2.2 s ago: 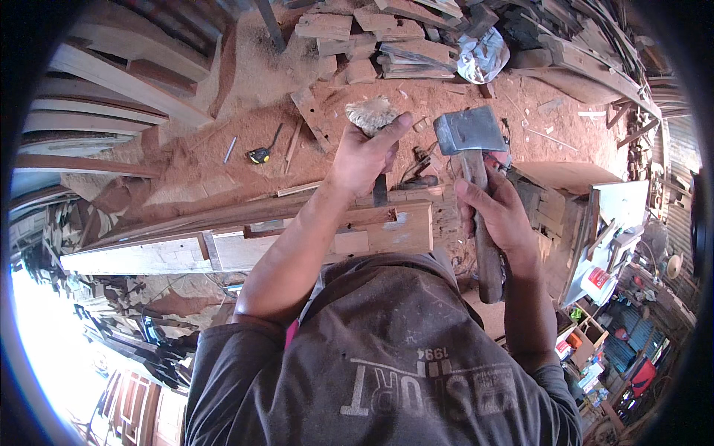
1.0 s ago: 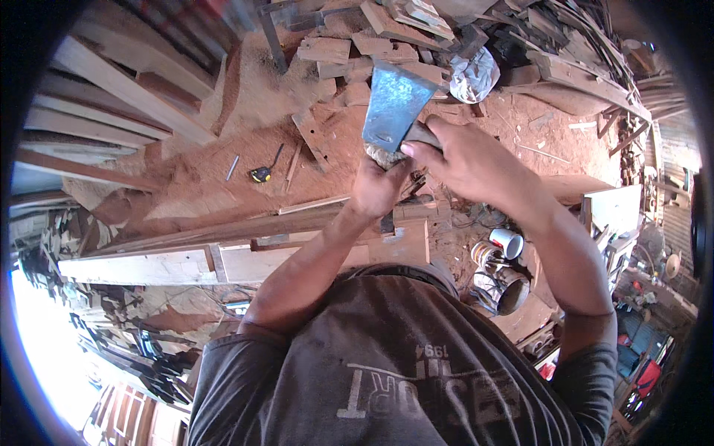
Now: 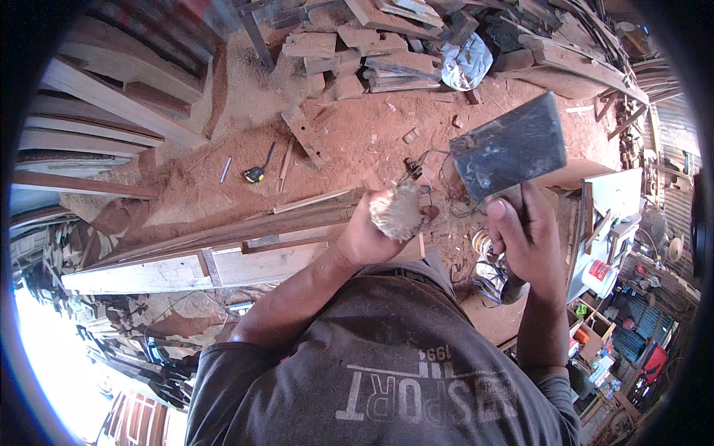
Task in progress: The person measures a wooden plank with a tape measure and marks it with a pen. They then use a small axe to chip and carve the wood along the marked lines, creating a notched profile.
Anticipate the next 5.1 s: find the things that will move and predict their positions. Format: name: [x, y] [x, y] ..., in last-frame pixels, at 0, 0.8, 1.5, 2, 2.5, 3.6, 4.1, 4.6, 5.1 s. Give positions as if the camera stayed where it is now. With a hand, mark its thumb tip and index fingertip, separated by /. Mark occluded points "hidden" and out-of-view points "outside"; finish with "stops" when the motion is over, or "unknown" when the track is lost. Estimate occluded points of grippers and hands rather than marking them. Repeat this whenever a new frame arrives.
small axe with wooden handle: [509, 165] [457, 252] [472, 203] [375, 186] [183, 113] [251, 159] [249, 238] [302, 143] [360, 49]
chisel with frayed wooden handle: [396, 214] [395, 248] [205, 223] [216, 238] [236, 241] [209, 242] [267, 250] [268, 220] [273, 223]
left hand: [422, 223]/[426, 212] [409, 222]/[413, 214] [244, 210]/[230, 216] [245, 222]/[239, 229] [264, 227]/[260, 227] [235, 218]/[239, 232] [275, 215]/[267, 214] [300, 209]/[296, 202] [303, 216]/[300, 204]
right hand: [492, 201]/[496, 194] [445, 282]/[464, 263] [456, 232]/[458, 240] [363, 232]/[372, 216] [173, 213]/[210, 174] [258, 205]/[283, 177] [271, 259]/[289, 206] [290, 236]/[304, 185] [288, 242]/[323, 195]

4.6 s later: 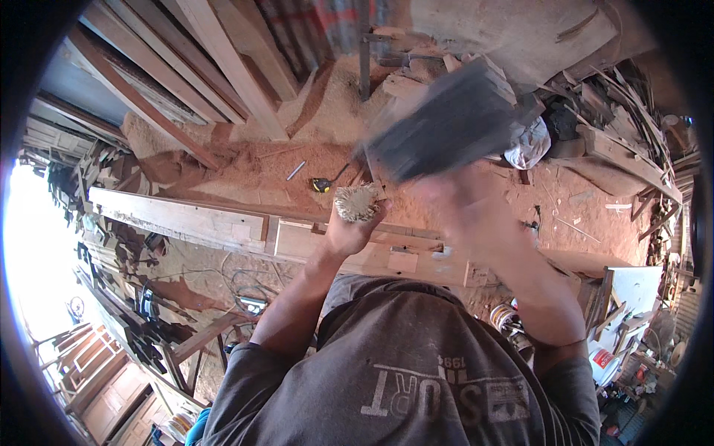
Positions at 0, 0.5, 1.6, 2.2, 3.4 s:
small axe with wooden handle: [448, 136] [487, 99] [480, 143] [513, 143] [539, 175]
chisel with frayed wooden handle: [356, 206] [355, 212] [363, 212] [387, 212] [406, 213]
left hand: [388, 205]/[383, 200] [384, 215]/[383, 205] [397, 205]/[385, 214] [415, 212]/[406, 218] [440, 210]/[431, 220]
right hand: [424, 188]/[432, 166] [407, 201]/[431, 185] [467, 183]/[471, 182] [499, 181]/[498, 185] [526, 209]/[523, 205]

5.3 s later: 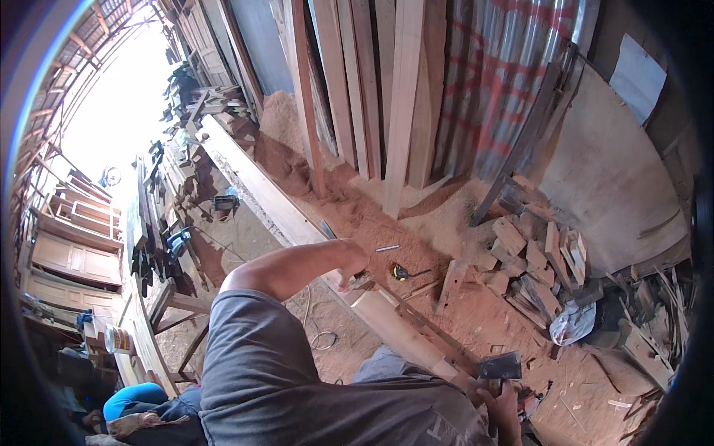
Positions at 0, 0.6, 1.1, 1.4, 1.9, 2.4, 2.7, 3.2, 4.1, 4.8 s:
small axe with wooden handle: [499, 370] [492, 386] [504, 387] [481, 373] [478, 371] [495, 387] [480, 380] [496, 365] [464, 305] [378, 306]
chisel with frayed wooden handle: [344, 259] [323, 267] [340, 263] [315, 255] [330, 261] [351, 279] [337, 282] [336, 358] [356, 322] [349, 316]
long notched wooden plank: [329, 268] [321, 278] [317, 263] [336, 280] [336, 293] [349, 311] [358, 318] [391, 357] stops
left hand: [337, 287]/[354, 273] [339, 284]/[351, 270] [350, 282]/[363, 272] [332, 273]/[341, 257] [346, 277]/[349, 263] [363, 293]/[365, 280] [351, 287]/[356, 268] [355, 352]/[349, 338] [374, 301]/[371, 316] [371, 299]/[369, 303]
right hand: [480, 393]/[497, 381] [485, 407]/[488, 395] [496, 400]/[506, 380] [473, 388]/[491, 367] [479, 388]/[489, 370] [494, 400]/[503, 383] [481, 392]/[492, 373] [485, 388]/[500, 358] [459, 345]/[469, 323] [387, 340]/[401, 308]

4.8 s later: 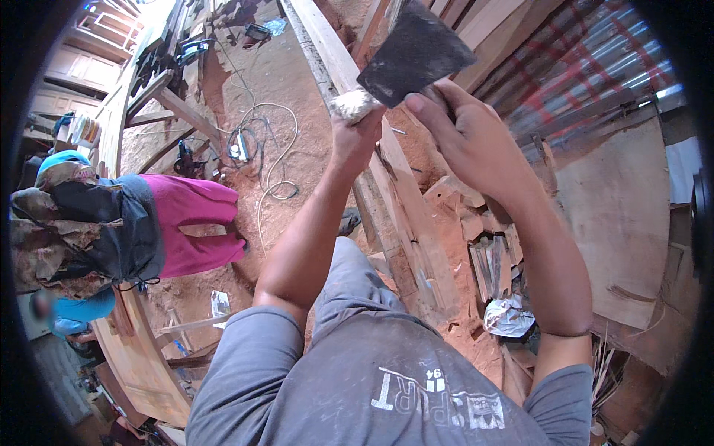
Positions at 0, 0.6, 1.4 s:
small axe with wooden handle: [417, 67] [397, 98] [500, 66]
chisel with frayed wooden handle: [354, 109] [374, 135] [374, 140]
left hand: [387, 103]/[381, 107] [405, 125]/[401, 122] [403, 133]/[394, 132]
right hand: [412, 97]/[430, 99] [403, 125]/[426, 116] [439, 120]/[442, 123]

